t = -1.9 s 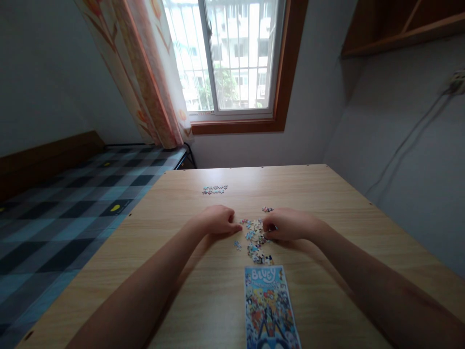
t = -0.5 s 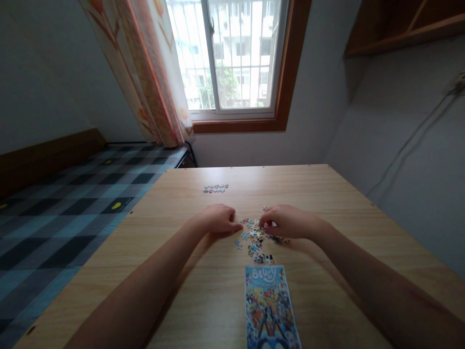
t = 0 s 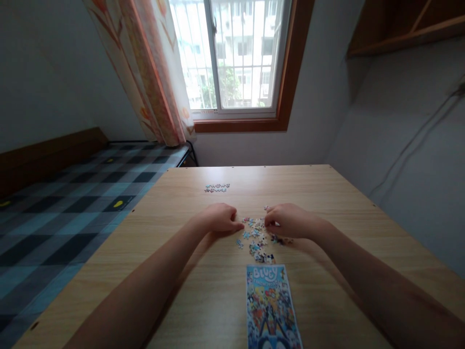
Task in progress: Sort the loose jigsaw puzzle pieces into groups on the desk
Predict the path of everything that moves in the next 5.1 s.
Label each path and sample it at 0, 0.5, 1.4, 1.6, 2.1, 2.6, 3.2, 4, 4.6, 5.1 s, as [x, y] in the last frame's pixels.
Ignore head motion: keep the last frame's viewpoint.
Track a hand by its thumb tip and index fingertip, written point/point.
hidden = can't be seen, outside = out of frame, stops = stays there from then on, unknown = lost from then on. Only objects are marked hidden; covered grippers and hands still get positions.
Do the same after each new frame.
right hand: [272, 229]/[272, 233] [270, 242]/[261, 238] [274, 235]/[266, 236] [270, 230]/[261, 229] [267, 260]/[256, 250] [273, 242]/[264, 240] [273, 235]/[268, 238] [270, 242]/[262, 242] [270, 237]/[263, 239] [267, 226]/[264, 227]

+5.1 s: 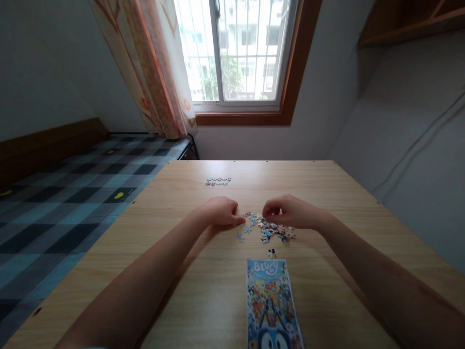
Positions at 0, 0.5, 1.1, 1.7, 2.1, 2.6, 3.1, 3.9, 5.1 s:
blue jigsaw piece: hidden hidden hidden hidden hidden hidden [299, 244] [299, 241] [237, 194]
left hand: [245, 222]/[232, 218] [245, 222]/[232, 218] [245, 221]/[233, 218] [245, 221]/[232, 218] [244, 221]/[232, 217] [244, 220]/[232, 217] [244, 221]/[232, 217] [242, 221]/[232, 217] [189, 175]/[197, 185]
right hand: [269, 221]/[266, 222] [280, 223]/[271, 222] [278, 219]/[276, 222] [286, 214]/[281, 217] [294, 213]/[291, 216] [296, 222]/[292, 223] [299, 251]/[305, 253] [302, 245]/[295, 243] [241, 192]/[237, 187]

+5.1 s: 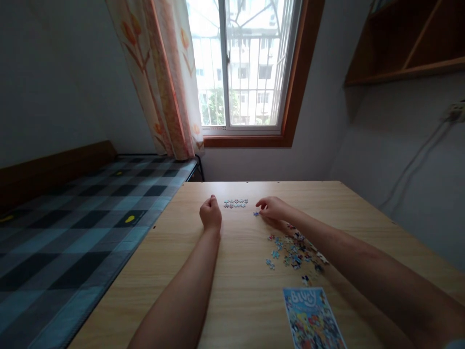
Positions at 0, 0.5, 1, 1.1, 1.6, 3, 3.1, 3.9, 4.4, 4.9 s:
blue jigsaw piece: [256, 214] [254, 211] [252, 208] [253, 208] [249, 207] [249, 206] [248, 206] [248, 206] [249, 206] hidden
left hand: [212, 197]/[218, 206] [217, 197]/[219, 209] [222, 197]/[221, 210] stops
right hand: [262, 213]/[256, 208] [258, 213]/[256, 213] [257, 205]/[251, 203] [257, 205]/[251, 203] [252, 206]/[252, 207] [251, 203]/[249, 203] [252, 201]/[250, 200] [247, 200]/[247, 199] [248, 199]/[247, 198] [244, 200]/[242, 200]

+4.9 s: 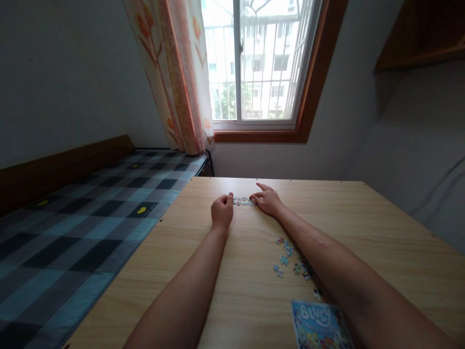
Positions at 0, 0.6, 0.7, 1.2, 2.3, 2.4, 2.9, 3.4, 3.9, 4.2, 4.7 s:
left hand: [231, 194]/[227, 208] [231, 194]/[227, 208] [231, 194]/[227, 208] [231, 194]/[228, 208] [231, 194]/[228, 208] [231, 194]/[228, 209] [224, 193]/[224, 206] [223, 192]/[224, 204] [228, 192]/[228, 202] [235, 198]/[233, 208] [255, 223]/[252, 218]
right hand: [252, 197]/[250, 197] [251, 198]/[246, 196] [250, 198]/[245, 198] [250, 198]/[246, 198] [255, 196]/[250, 197] [255, 196]/[250, 198] [255, 192]/[251, 191] [288, 187]/[283, 190] [330, 222]/[320, 216] [333, 222]/[323, 217] [336, 220]/[326, 215]

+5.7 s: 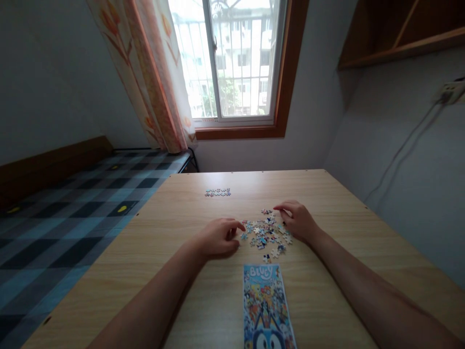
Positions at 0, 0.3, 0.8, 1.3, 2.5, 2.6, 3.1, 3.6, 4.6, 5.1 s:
left hand: [235, 244]/[245, 234] [244, 246]/[252, 231] [241, 240]/[247, 234] [241, 232]/[242, 233] [241, 232]/[239, 234] [241, 232]/[239, 234] [241, 232]/[239, 234] [242, 232]/[240, 234] [250, 248]/[253, 250] [256, 253]/[256, 256]
right hand: [281, 212]/[273, 212] [269, 227]/[260, 229] [284, 222]/[275, 220] [275, 227]/[268, 220] [270, 230]/[268, 229] [270, 230]/[269, 229] [272, 225]/[274, 227] [271, 228]/[268, 229] [270, 248]/[259, 253] [283, 217]/[276, 220]

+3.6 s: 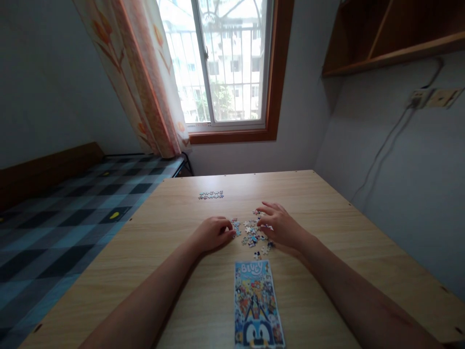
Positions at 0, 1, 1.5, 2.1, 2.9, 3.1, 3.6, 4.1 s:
multicolored jigsaw piece: hidden hidden [250, 249] [212, 250] [199, 225] [197, 219] [198, 209] [198, 205]
left hand: [234, 232]/[232, 235] [241, 247]/[245, 249] [247, 252]/[248, 255] [203, 251]/[209, 250] [198, 223]/[198, 224] [196, 218]/[197, 219] [196, 209]/[198, 208] [197, 205]/[200, 205]
right hand: [262, 228]/[259, 228] [260, 246]/[250, 252] [272, 217]/[266, 219] stops

